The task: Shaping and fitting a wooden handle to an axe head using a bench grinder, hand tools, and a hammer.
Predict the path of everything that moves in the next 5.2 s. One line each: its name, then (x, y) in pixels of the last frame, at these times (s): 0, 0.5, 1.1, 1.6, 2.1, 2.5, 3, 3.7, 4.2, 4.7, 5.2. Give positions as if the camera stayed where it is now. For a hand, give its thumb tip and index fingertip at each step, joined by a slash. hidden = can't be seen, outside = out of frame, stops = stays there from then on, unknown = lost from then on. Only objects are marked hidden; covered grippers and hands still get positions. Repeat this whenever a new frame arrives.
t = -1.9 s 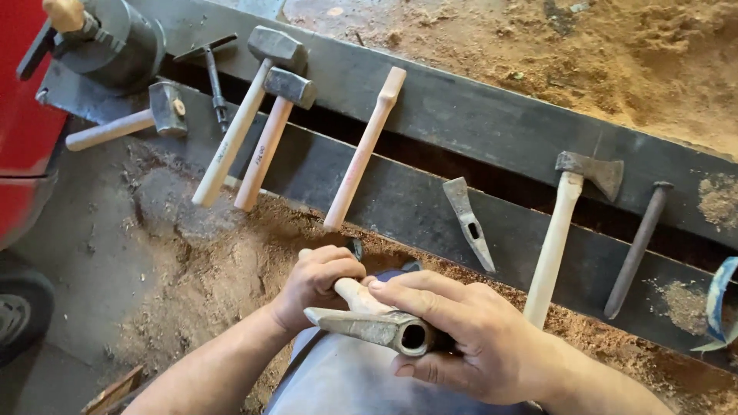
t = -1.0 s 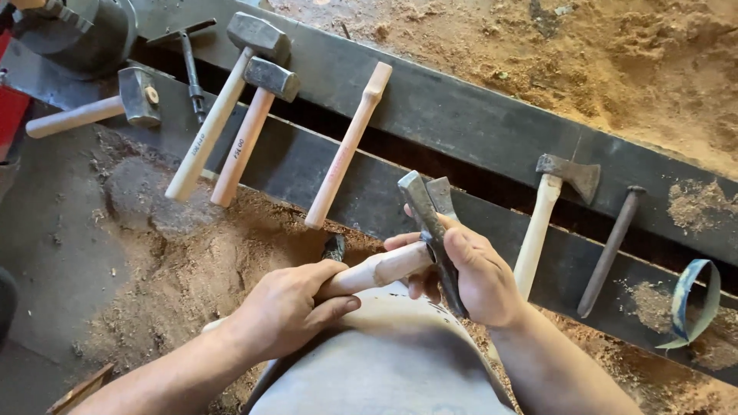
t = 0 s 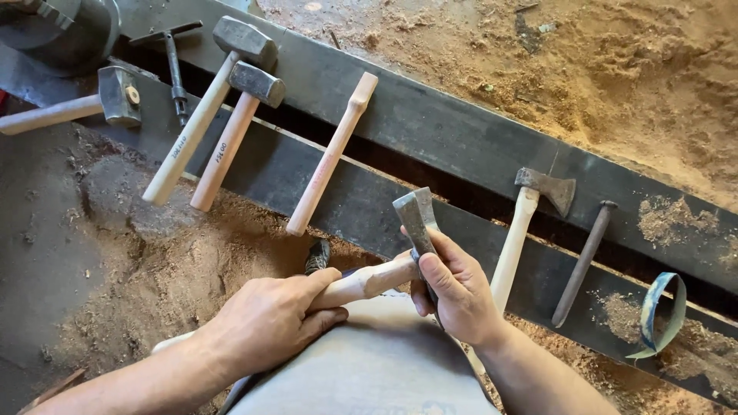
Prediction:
long pale wooden handle: (317, 300) (319, 299) (242, 302) (121, 332) (1, 388) outside (85, 350) (246, 281) (290, 263) (258, 263) (171, 289)
narrow steel pick-hammer head: (424, 251) (399, 291) (217, 373) outside outside outside (97, 331) (361, 240) (374, 230) (371, 219) (190, 206)
left hand: (344, 316)/(332, 295) (340, 316)/(328, 296) (256, 307)/(259, 292) (136, 333)/(137, 325) (17, 388)/(11, 380) outside (95, 370)/(89, 360) (303, 274)/(316, 240) (321, 253)/(342, 233) (284, 254)/(310, 236) (180, 281)/(232, 278)
right hand: (430, 259)/(404, 234) (419, 332)/(391, 263) (279, 368)/(253, 326) outside/(84, 385) outside outside (127, 361)/(131, 322) (351, 264)/(346, 264) (361, 245)/(351, 252) (367, 243)/(351, 254) (183, 348)/(215, 281)

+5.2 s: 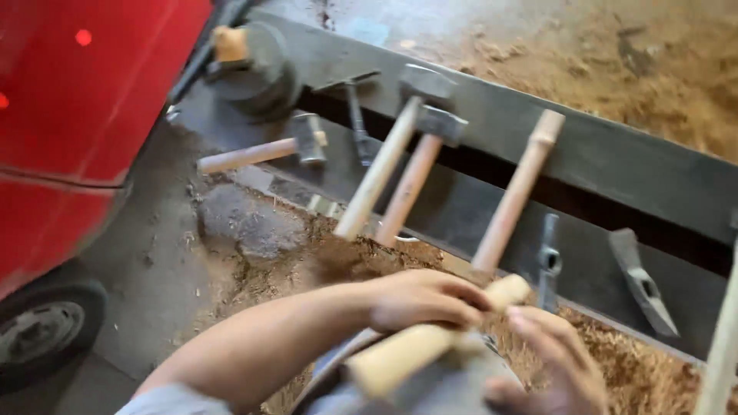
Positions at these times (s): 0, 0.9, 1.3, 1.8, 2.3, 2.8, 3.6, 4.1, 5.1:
long pale wooden handle: (444, 327) (639, 299) (654, 273) (625, 260) (625, 258) (632, 251) (605, 252) (644, 262) (657, 251)
narrow steel pick-hammer head: (550, 262) (550, 262) (550, 262) (550, 262) (550, 262) (527, 242) (505, 248) (582, 268) (615, 309)
small sledgehammer with protruding wooden handle tip: (277, 149) (277, 149) (277, 149) (277, 149) (277, 149) (277, 149) (263, 144) (271, 149) (667, 210)
left hand: (478, 322)/(494, 317) (338, 290)/(352, 283) (360, 301)/(372, 294) (356, 302)/(368, 295) (346, 299)/(363, 295) (359, 298)/(375, 294) (249, 175)/(248, 137) (266, 180)/(259, 183) (697, 328)/(647, 330)
right hand: (487, 390)/(517, 323) (693, 291)/(689, 304) (703, 254)/(701, 264) (657, 239)/(660, 249) (644, 235)/(641, 250) (642, 227)/(643, 240) (628, 231)/(630, 250) (631, 236)/(635, 253) (609, 227)/(622, 253)

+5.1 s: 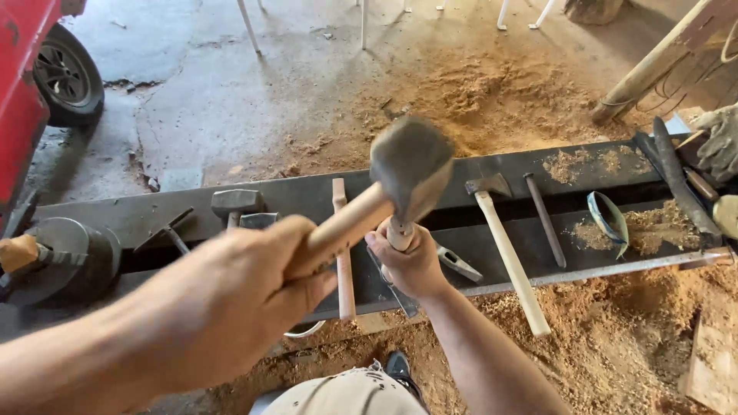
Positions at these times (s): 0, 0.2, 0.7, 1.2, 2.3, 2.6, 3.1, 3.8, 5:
long pale wooden handle: (399, 237) (399, 242) (400, 241) (399, 243) (399, 241) (396, 242) (404, 249) (413, 257) (423, 247)
narrow steel pick-hammer head: (398, 288) (396, 291) (399, 291) (401, 294) (396, 294) (396, 289) (404, 295) (407, 298) (385, 278)
small sledgehammer with protruding wooden handle tip: (357, 217) (362, 146) (365, 98) (351, 152) (311, 279) (319, 254) (362, 245) (378, 252) (276, 296)
left hand: (333, 281)/(294, 299) (338, 252)/(309, 254) (334, 260)/(285, 312) (324, 275)/(287, 319) (296, 355)/(266, 360) (303, 324)/(272, 331) (338, 309)/(314, 312) (362, 319)/(330, 325) (258, 324)/(266, 298)
right hand: (368, 238)/(382, 250) (369, 238)/(380, 251) (369, 239)/(381, 253) (371, 242)/(388, 257) (369, 250)/(380, 259) (376, 252)/(385, 258) (376, 252)/(394, 266) (380, 248)/(384, 229) (397, 242)/(405, 257)

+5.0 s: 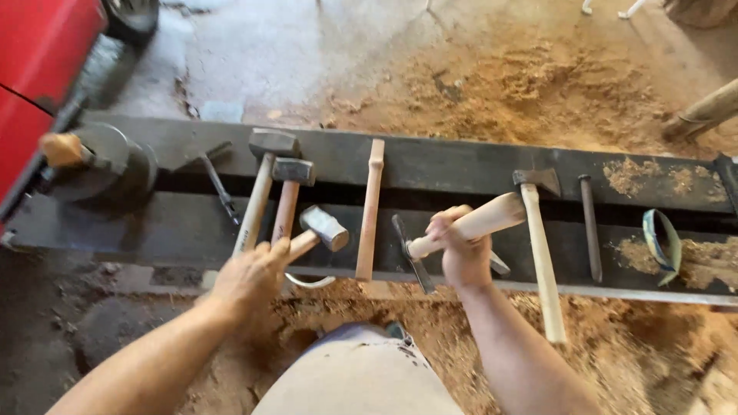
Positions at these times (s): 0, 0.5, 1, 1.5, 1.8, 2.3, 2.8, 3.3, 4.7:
long pale wooden handle: (465, 228) (517, 244) (335, 298) (298, 338) (282, 331) (259, 342) (267, 350) (272, 349) (266, 371)
narrow steel pick-hammer head: (411, 252) (370, 235) (298, 285) (290, 321) (247, 307) (196, 302) (202, 315) (206, 313) (197, 348)
left hand: (277, 269)/(289, 246) (341, 281)/(338, 244) (253, 326)/(265, 288) (196, 354)/(218, 312) (185, 345)/(205, 314) (146, 329)/(161, 334) (165, 356)/(175, 342) (167, 361)/(191, 329) (178, 382)/(185, 373)
right hand: (438, 218)/(442, 236) (605, 246)/(546, 245) (425, 297)/(348, 296) (351, 322)/(345, 353) (309, 345)/(328, 309) (314, 366)/(335, 360) (330, 375)/(342, 366) (324, 378)/(342, 371) (318, 382)/(326, 370)

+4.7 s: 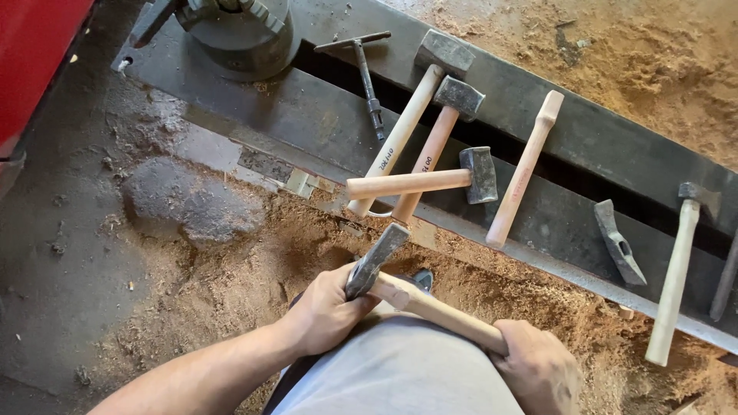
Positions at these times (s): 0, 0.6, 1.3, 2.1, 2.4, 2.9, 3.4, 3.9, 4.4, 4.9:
long pale wooden handle: (450, 317) (445, 321) (573, 296) outside outside outside outside outside outside outside
narrow steel pick-hammer head: (369, 267) (357, 272) (503, 226) (710, 193) (694, 193) (724, 210) outside outside outside outside
small sledgehammer with protruding wooden handle tip: (438, 181) (438, 181) (438, 181) (438, 181) (438, 181) (462, 180) (533, 229) (558, 240) (568, 237) (582, 252)
left hand: (368, 301)/(378, 295) (365, 308)/(386, 301) (520, 271)/(522, 261) (594, 257)/(577, 248) (499, 207)/(513, 181) (466, 199)/(465, 188) (546, 260)/(542, 244) (574, 265)/(572, 241) (606, 272)/(595, 253) (627, 278)/(607, 275)
right hand: (486, 340)/(496, 332) (475, 343)/(486, 335) (574, 325)/(580, 320) outside outside outside outside outside outside outside

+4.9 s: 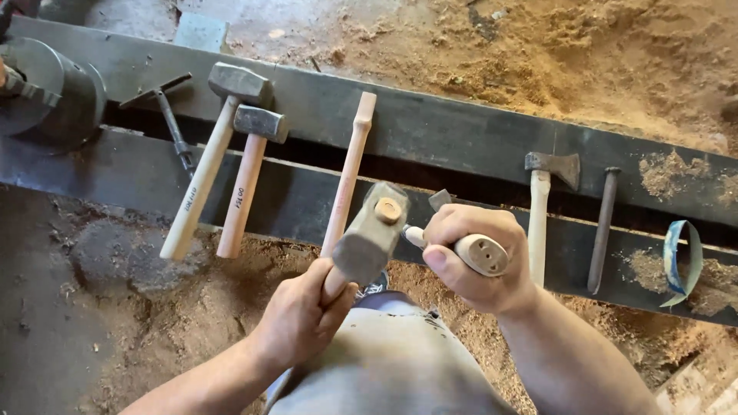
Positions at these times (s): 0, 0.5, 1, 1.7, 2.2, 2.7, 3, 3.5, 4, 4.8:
long pale wooden handle: (450, 246) (469, 254) (406, 235) (410, 248) (421, 253) (430, 252) (436, 266) (440, 246) (422, 225) (447, 208)
narrow steel pick-hammer head: (409, 234) (407, 245) (356, 249) (345, 239) (372, 247) (366, 217) (365, 231) (379, 236) (379, 221) (405, 230)
small sledgehammer with protruding wooden handle tip: (349, 263) (345, 272) (312, 291) (320, 276) (348, 260) (349, 252) (364, 240) (369, 239) (347, 264) (361, 272)
left hand: (351, 291)/(330, 292) (336, 307)/(324, 303) (308, 325)/(299, 330) (305, 311)/(304, 305) (326, 290)/(331, 271) (324, 289)/(322, 289) (341, 276)/(332, 271) (348, 277)/(336, 274) (325, 298)/(321, 290) (344, 298)/(333, 296)
right hand: (429, 251)/(435, 259) (461, 246)/(466, 256) (393, 279)/(390, 240) (413, 227)/(421, 236) (426, 253)/(434, 253) (429, 254)/(436, 259) (429, 248)/(426, 288) (451, 241)/(454, 247) (420, 210)/(427, 214) (442, 160)/(457, 177)

